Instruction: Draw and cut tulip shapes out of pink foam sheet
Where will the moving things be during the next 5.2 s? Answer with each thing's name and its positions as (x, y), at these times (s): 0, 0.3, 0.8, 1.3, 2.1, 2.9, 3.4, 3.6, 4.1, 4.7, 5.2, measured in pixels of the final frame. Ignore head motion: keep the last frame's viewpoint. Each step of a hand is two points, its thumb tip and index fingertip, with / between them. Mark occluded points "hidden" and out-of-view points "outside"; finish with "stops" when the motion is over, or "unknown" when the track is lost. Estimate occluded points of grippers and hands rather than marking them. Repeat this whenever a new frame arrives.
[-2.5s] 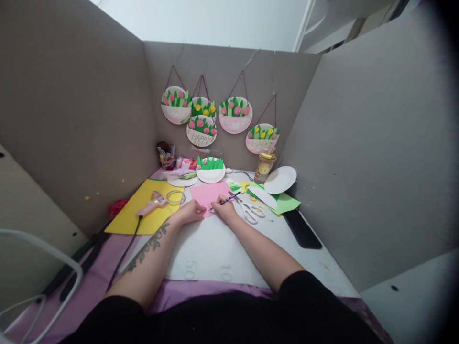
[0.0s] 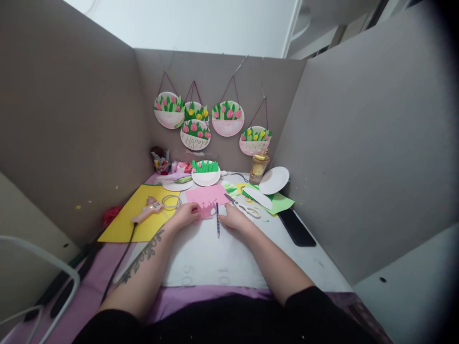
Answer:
white-handled scissors: (242, 206) (239, 206) (240, 198) (216, 209) (214, 210) (214, 209) (214, 209) (214, 209) (215, 209) stops
small pink foam piece with tulip outline: (206, 209) (204, 202) (204, 197) (195, 191) (199, 194) stops
left hand: (199, 215)/(200, 214) (200, 210)/(199, 211) (202, 204)/(199, 206) (196, 195)/(190, 199) (201, 199)/(195, 204) stops

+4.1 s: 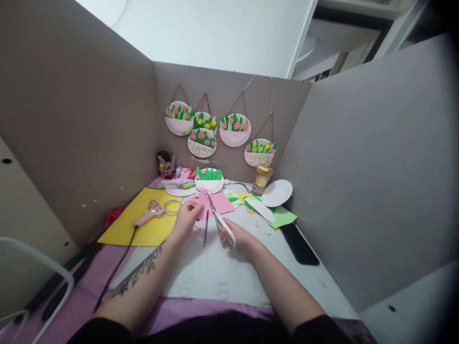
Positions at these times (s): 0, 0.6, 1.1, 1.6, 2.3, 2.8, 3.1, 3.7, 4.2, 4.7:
left hand: (203, 206)/(198, 209) (202, 203)/(197, 209) (203, 205)/(197, 211) (203, 204)/(196, 212) (205, 207)/(197, 213) (204, 207)/(197, 214) (204, 207)/(199, 211) (196, 197)/(190, 196) (205, 204)/(203, 213) (204, 203)/(201, 211)
right hand: (218, 234)/(219, 230) (221, 235)/(220, 230) (223, 237)/(221, 231) (226, 239)/(223, 232) (229, 241)/(226, 234) (231, 242)/(227, 236) (232, 242)/(229, 237) (226, 235)/(224, 229) (220, 237)/(219, 231) (224, 238)/(221, 231)

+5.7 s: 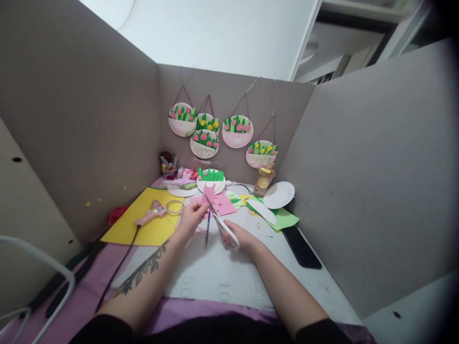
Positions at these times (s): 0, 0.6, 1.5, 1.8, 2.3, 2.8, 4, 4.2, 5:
white-handled scissors: (221, 222) (221, 221) (221, 222) (222, 222) (223, 223) (223, 223) (242, 210) (241, 214) (240, 217)
small pink foam piece with tulip outline: (208, 199) (208, 199) (208, 201) (208, 202) (207, 204) (206, 205) (209, 210) (213, 213) (219, 221)
left hand: (209, 205)/(205, 213) (209, 205)/(205, 212) (208, 205)/(205, 212) (208, 205)/(205, 212) (207, 208)/(206, 212) (205, 208)/(206, 211) (210, 212)/(212, 208) (214, 217)/(215, 210) (222, 227)/(221, 219)
right hand: (224, 240)/(222, 232) (222, 239)/(222, 233) (222, 239)/(223, 233) (223, 240)/(223, 233) (227, 241)/(224, 234) (229, 242)/(226, 235) (237, 218)/(244, 218) (241, 222)/(248, 218) (233, 221)/(233, 219)

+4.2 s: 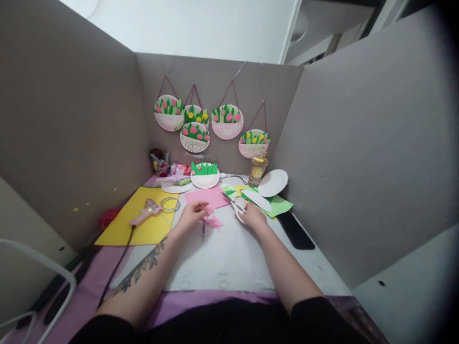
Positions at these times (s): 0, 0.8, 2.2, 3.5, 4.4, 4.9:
small pink foam piece with tulip outline: (207, 207) (214, 215) stops
left hand: (209, 211)/(209, 205) (218, 220)/(216, 213) (217, 218)/(215, 222) (219, 218)/(216, 217) (215, 213)/(213, 215) (216, 215)/(213, 217)
right hand: (237, 214)/(244, 210) (228, 213)/(228, 212) (220, 213)/(219, 217) (219, 214)/(221, 216) (214, 217)/(217, 220) (217, 215)/(219, 218)

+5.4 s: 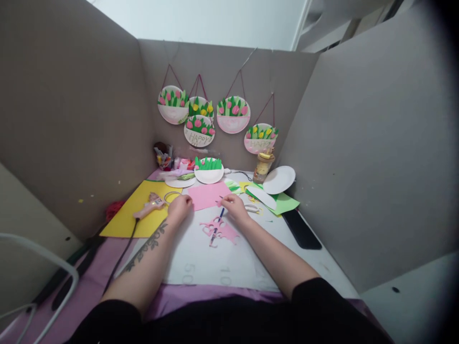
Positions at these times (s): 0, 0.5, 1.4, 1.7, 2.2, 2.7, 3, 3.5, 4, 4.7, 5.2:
small pink foam piece with tulip outline: (191, 203) (200, 202) (207, 202) (208, 203) (209, 204) (213, 202) stops
left hand: (192, 202)/(194, 203) (200, 203)/(200, 201) (208, 203)/(206, 197) (209, 201)/(207, 204) (210, 204)/(211, 204) (214, 204)/(212, 203) (212, 202)/(211, 203) (213, 201)/(210, 201) (213, 200)/(210, 201) (213, 199)/(208, 196) (212, 199)/(204, 194)
right hand: (222, 202)/(220, 205) (210, 203)/(208, 204) (208, 202)/(210, 204) (210, 201)/(211, 202) (212, 204)/(211, 203) (214, 200)/(214, 200) (214, 199)/(213, 199) (214, 199)/(214, 199) (214, 198)/(215, 199) (215, 198)/(219, 196) (215, 198)/(216, 199)

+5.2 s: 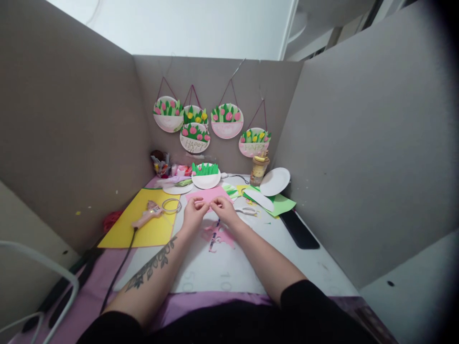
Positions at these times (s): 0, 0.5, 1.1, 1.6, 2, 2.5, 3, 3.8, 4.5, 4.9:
white-handled scissors: (242, 211) (242, 211) (242, 211) (242, 211) (242, 211) (242, 211) (242, 211) (232, 198) (219, 207) (213, 214)
small pink foam piece with tulip outline: (209, 205) (211, 208) (211, 207) (211, 209) (211, 208) (210, 209) (209, 208) (209, 208) (203, 201) (202, 198)
left hand: (209, 204)/(202, 200) (212, 207)/(210, 210) (208, 207)/(207, 210) (210, 212)/(210, 214) (214, 209)/(210, 215) (210, 210)/(210, 212) (210, 206)/(209, 209) (209, 205)/(208, 206) (203, 199)/(200, 198) (202, 198)/(200, 197)
right hand: (212, 204)/(213, 205) (213, 206)/(214, 209) (214, 206)/(214, 208) (214, 207)/(214, 209) (212, 206)/(212, 206) (213, 210)/(214, 211) (219, 209)/(219, 210) (240, 202)/(239, 204) (217, 218)/(218, 217) (211, 227)/(213, 228)

